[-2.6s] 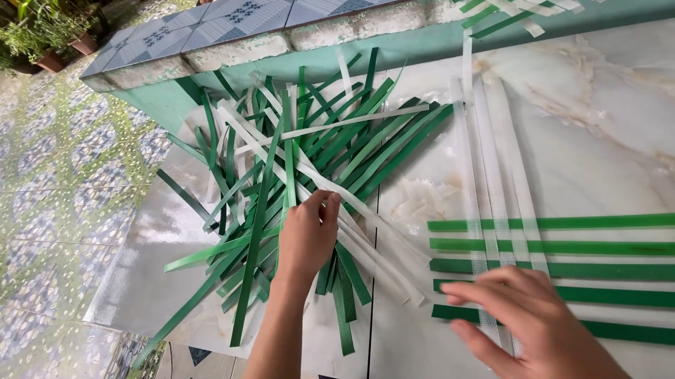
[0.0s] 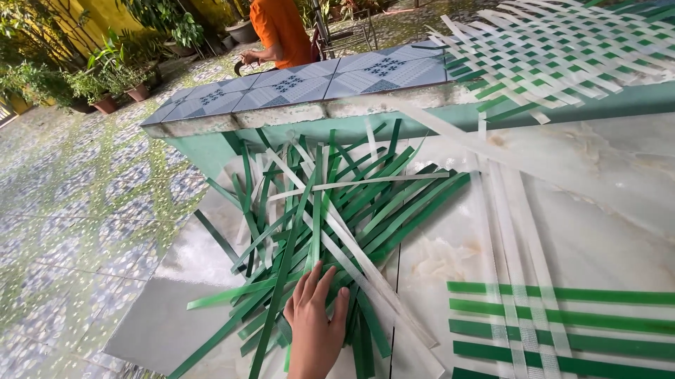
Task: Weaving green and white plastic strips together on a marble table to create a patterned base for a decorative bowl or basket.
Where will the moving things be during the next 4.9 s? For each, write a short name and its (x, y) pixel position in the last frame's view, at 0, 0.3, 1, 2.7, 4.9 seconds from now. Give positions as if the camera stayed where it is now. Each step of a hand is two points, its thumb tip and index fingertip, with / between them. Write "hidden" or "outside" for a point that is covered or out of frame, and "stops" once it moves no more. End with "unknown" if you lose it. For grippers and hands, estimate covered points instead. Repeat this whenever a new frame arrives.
white plastic strip: hidden (383, 227) (370, 239) (353, 222) (353, 222)
translucent white plastic strip: hidden hidden hidden (581, 271) outside
left hand: (344, 291)/(336, 271) (351, 283)/(338, 259) (370, 272)/(325, 246) unknown

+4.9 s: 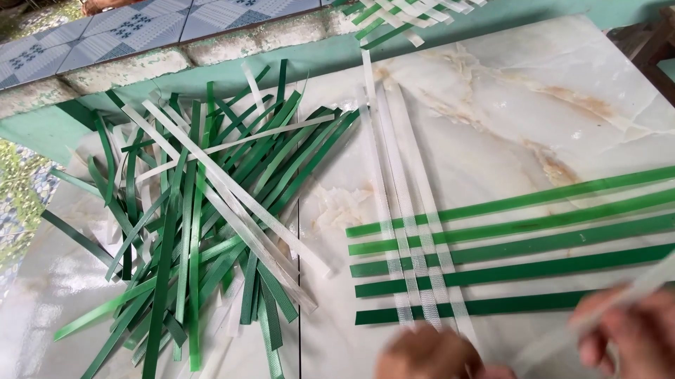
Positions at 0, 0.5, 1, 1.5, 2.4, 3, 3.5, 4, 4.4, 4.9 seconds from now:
translucent white plastic strip: (638, 290) (531, 101) (522, 95) (507, 92) (448, 119) (466, 113) (475, 118) (462, 125) (460, 132) (471, 135)
left hand: (509, 353)/(465, 375) (490, 294)/(432, 217) (489, 289)/(439, 218) (494, 298)/(438, 219) (489, 291)/(438, 218) (489, 292)/(437, 218) (492, 294)/(438, 219) (493, 295)/(438, 219) (491, 296)/(438, 222) (492, 296)/(446, 221)
right hand: (614, 307)/(572, 325) (489, 161)/(487, 163) (490, 150)/(489, 150) (491, 140)/(490, 141) (468, 166)/(466, 144) (470, 174)/(466, 176) (468, 182)/(469, 191) (466, 230)/(458, 167) (474, 244)/(460, 194) (488, 246)/(462, 185)

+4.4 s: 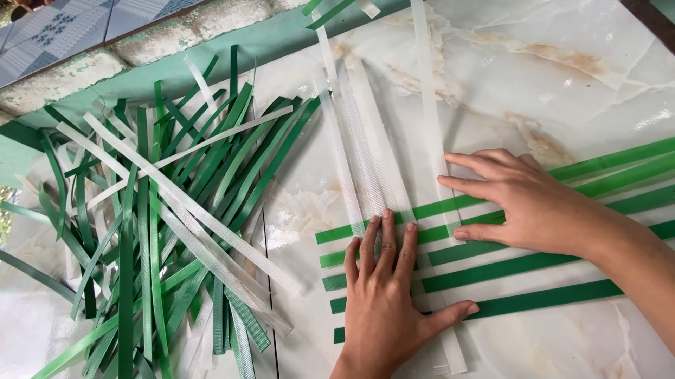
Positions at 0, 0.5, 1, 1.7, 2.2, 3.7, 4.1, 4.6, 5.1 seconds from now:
translucent white plastic strip: (431, 114) (438, 116) (439, 129) (442, 126) (441, 131) (441, 154) (449, 157) (450, 137) (468, 173)
left hand: (476, 306)/(412, 224) (478, 303)/(421, 222) (479, 300)/(432, 221) (478, 301)/(434, 223) (479, 300)/(432, 222) (478, 304)/(422, 226) (478, 307)/(419, 229) stops
right hand: (457, 240)/(438, 184) (472, 241)/(439, 174) (471, 234)/(442, 146) (471, 237)/(447, 166) (469, 228)/(448, 161) (475, 287)/(460, 202) (482, 297)/(464, 194) (493, 281)/(478, 189) (472, 282)/(501, 197)

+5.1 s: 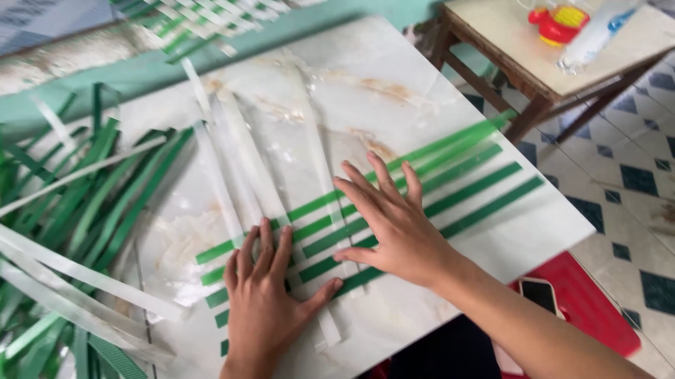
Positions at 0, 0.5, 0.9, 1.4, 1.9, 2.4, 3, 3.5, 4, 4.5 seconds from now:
translucent white plastic strip: (324, 174) (331, 190) stops
right hand: (334, 259)/(334, 182) (530, 374)/(547, 347) (530, 377)/(547, 348) outside/(528, 362) outside/(525, 361) (526, 363)/(555, 341) (506, 374)/outside outside/(479, 366) outside/(489, 333) outside/(459, 318)

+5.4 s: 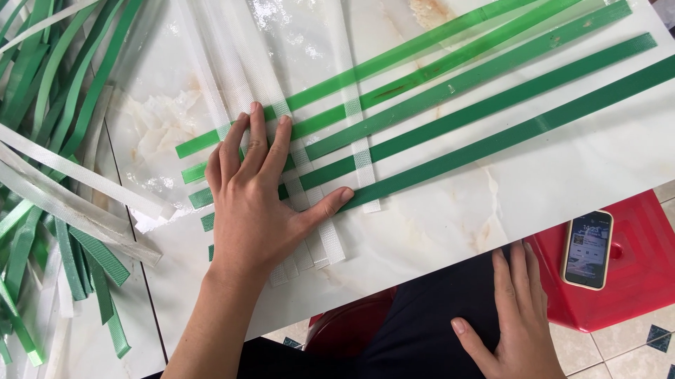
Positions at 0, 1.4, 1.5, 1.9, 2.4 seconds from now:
translucent white plastic strip: (346, 74) (329, 63) (333, 63) (337, 75) (312, 104)
left hand: (348, 191)/(288, 120) (307, 173)/(268, 116) (305, 171)/(267, 115) (299, 170)/(263, 117) (285, 170)/(266, 116)
right hand: (456, 320)/(498, 249) (333, 133)/(331, 68) (330, 134)/(332, 59) (331, 128)/(322, 50) (310, 136)/(293, 90)

